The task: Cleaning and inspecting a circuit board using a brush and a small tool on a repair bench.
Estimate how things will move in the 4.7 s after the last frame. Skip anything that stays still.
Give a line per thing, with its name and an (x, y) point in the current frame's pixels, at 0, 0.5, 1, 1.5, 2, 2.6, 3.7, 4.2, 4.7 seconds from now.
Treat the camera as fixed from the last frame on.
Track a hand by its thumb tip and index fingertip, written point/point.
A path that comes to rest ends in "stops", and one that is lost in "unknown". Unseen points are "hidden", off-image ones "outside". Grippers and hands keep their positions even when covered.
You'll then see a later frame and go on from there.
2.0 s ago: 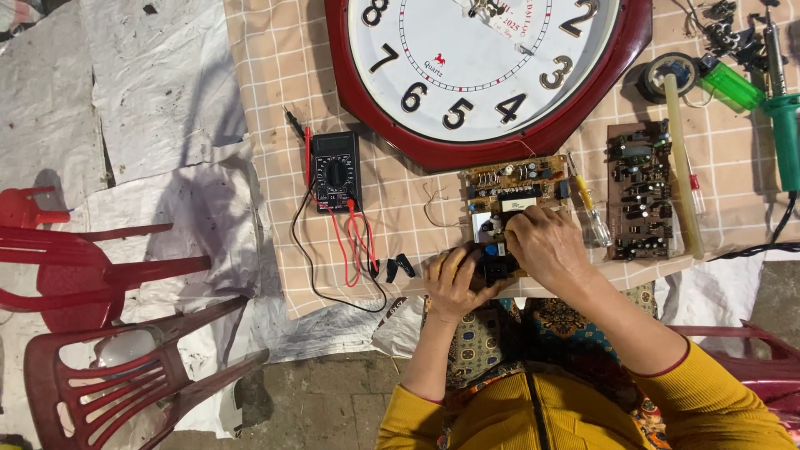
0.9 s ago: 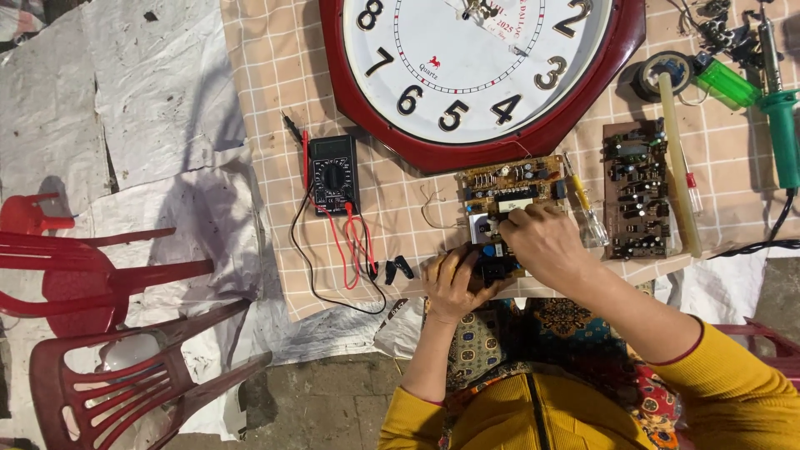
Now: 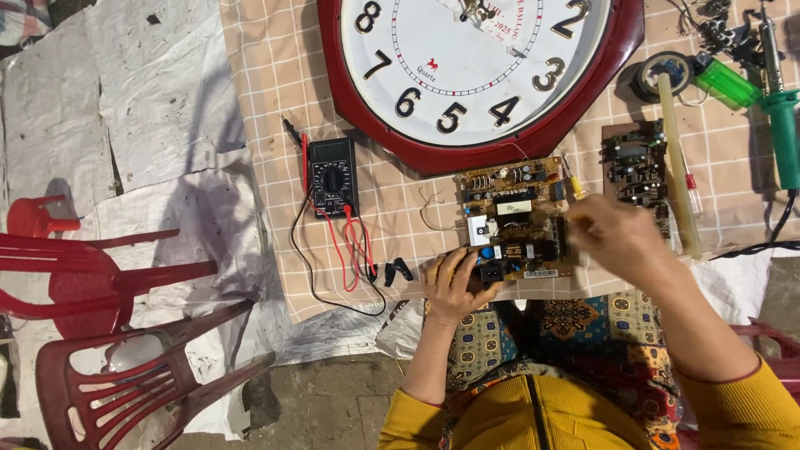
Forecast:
yellow tester screwdriver with clear handle: (578, 190) (578, 190) (583, 204) (586, 204) (591, 205) (587, 203) (627, 206) (607, 220) (592, 224)
left hand: (503, 282)/(476, 254) (502, 283)/(474, 255) (501, 282)/(474, 254) (504, 284)/(479, 255) (504, 286)/(479, 255) (503, 296)/(477, 256) (520, 217)/(533, 199) (471, 199)/(466, 195) (494, 224)/(481, 205)
right hand: (573, 218)/(572, 215) (625, 188)/(627, 181) (576, 226)/(599, 204) (571, 225)/(575, 218) (535, 227)/(545, 224) (606, 206)/(609, 193) (651, 224)/(658, 210) (635, 237)/(636, 223) (609, 238)/(614, 224)

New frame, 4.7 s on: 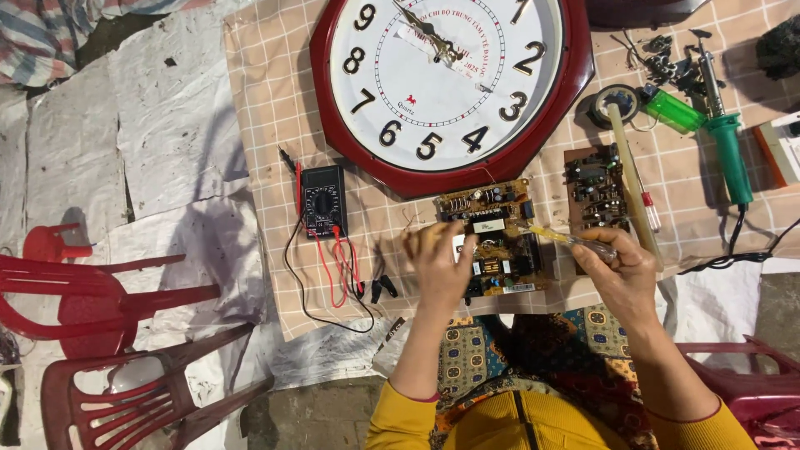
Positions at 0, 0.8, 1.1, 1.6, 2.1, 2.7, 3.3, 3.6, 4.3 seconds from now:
yellow tester screwdriver with clear handle: (562, 239) (560, 233) (564, 233) (576, 227) (573, 226) (563, 241) (547, 231) stops
left hand: (472, 240)/(460, 223) (498, 256)/(486, 234) (482, 257)/(472, 236) (461, 260)/(445, 235) (458, 261)/(443, 235) (463, 258)/(445, 231) stops
right hand: (576, 251)/(581, 238) (567, 241)/(572, 229) (568, 240)/(574, 230) (578, 232)/(582, 220) (577, 231)/(582, 220) (569, 251)/(573, 245) (547, 237)/(553, 231) (542, 241)/(546, 232) (541, 237)/(545, 229)

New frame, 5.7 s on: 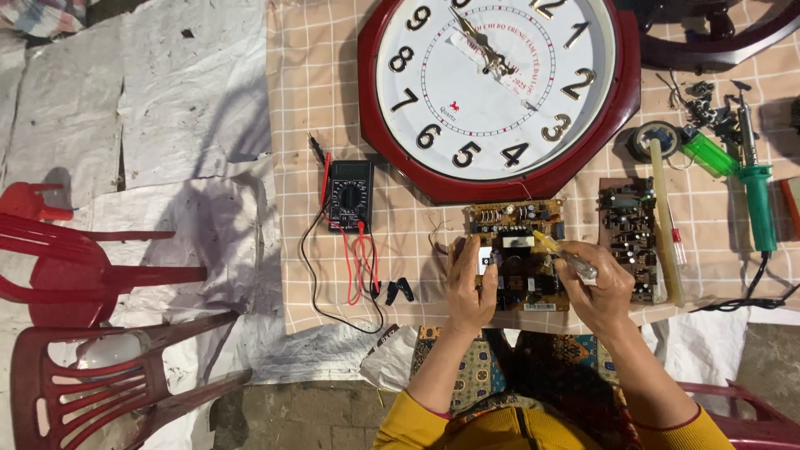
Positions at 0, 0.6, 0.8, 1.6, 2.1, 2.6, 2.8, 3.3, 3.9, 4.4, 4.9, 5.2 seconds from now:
yellow tester screwdriver with clear handle: (560, 252) (560, 251) (561, 250) (537, 248) (534, 249) (573, 280) (575, 281) (576, 281) (571, 281) (576, 283) (576, 286) (594, 291)
thin curled solder wire: (432, 236) (432, 236) (432, 236) (432, 236) (432, 236) (432, 236) (432, 236) (432, 236) (428, 254) (431, 228) stops
left hand: (492, 267)/(479, 240) (492, 268)/(479, 240) (492, 268)/(479, 241) (492, 265)/(478, 238) (491, 265)/(477, 238) (483, 267)/(476, 239) (484, 266)/(477, 239) (480, 268)/(479, 252) (430, 256)/(428, 248) (439, 248)/(428, 228) (512, 318)/(479, 278) (507, 311)/(481, 280)
right hand: (561, 255)/(567, 248) (563, 255)/(568, 248) (560, 256)/(566, 247) (539, 255)/(543, 245) (533, 256)/(536, 245) (580, 286)/(580, 279) (579, 284)/(580, 279) (580, 286)/(582, 276) (577, 287)/(583, 276) (580, 290)/(584, 277) (584, 294)/(583, 282) (608, 293)/(605, 288)

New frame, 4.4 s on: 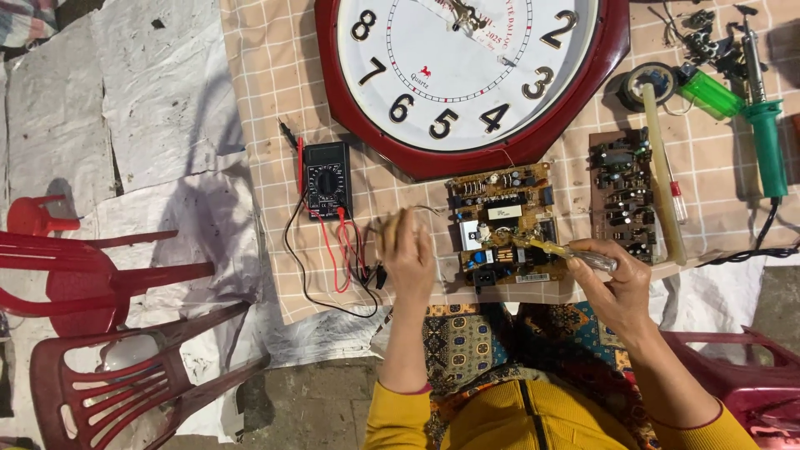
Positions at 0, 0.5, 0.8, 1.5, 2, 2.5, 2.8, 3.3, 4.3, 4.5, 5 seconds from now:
yellow tester screwdriver with clear handle: (566, 254) (567, 257) (588, 260) (578, 265) (580, 266) (576, 265) (581, 266) (585, 272) (575, 287) (568, 293) (585, 288)
left hand: (423, 229)/(409, 209) (503, 295)/(465, 257) (498, 288)/(468, 258) (498, 291)/(474, 256) stops
right hand: (571, 261)/(575, 246) (576, 265)/(575, 252) (603, 261)/(599, 255) (588, 267)/(586, 262) (589, 264)/(586, 260) (584, 266)/(582, 259) (588, 262)/(584, 257) (589, 275)/(595, 271) (570, 286)/(575, 283) (565, 293)/(568, 285) (580, 293)/(583, 286)

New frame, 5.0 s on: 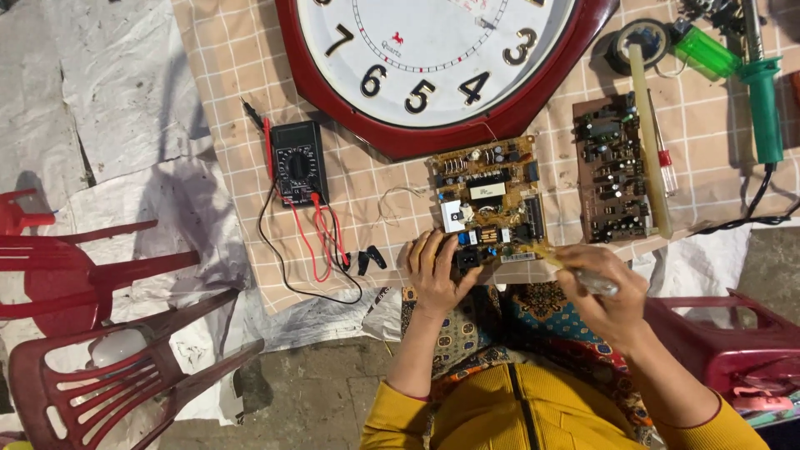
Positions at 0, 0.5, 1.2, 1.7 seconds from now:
yellow tester screwdriver with clear handle: (569, 266) (584, 268) (539, 270) (542, 268)
right hand: (564, 272)/(567, 265) (576, 270)/(583, 262) (538, 272)/(542, 266) (536, 270)/(541, 263)

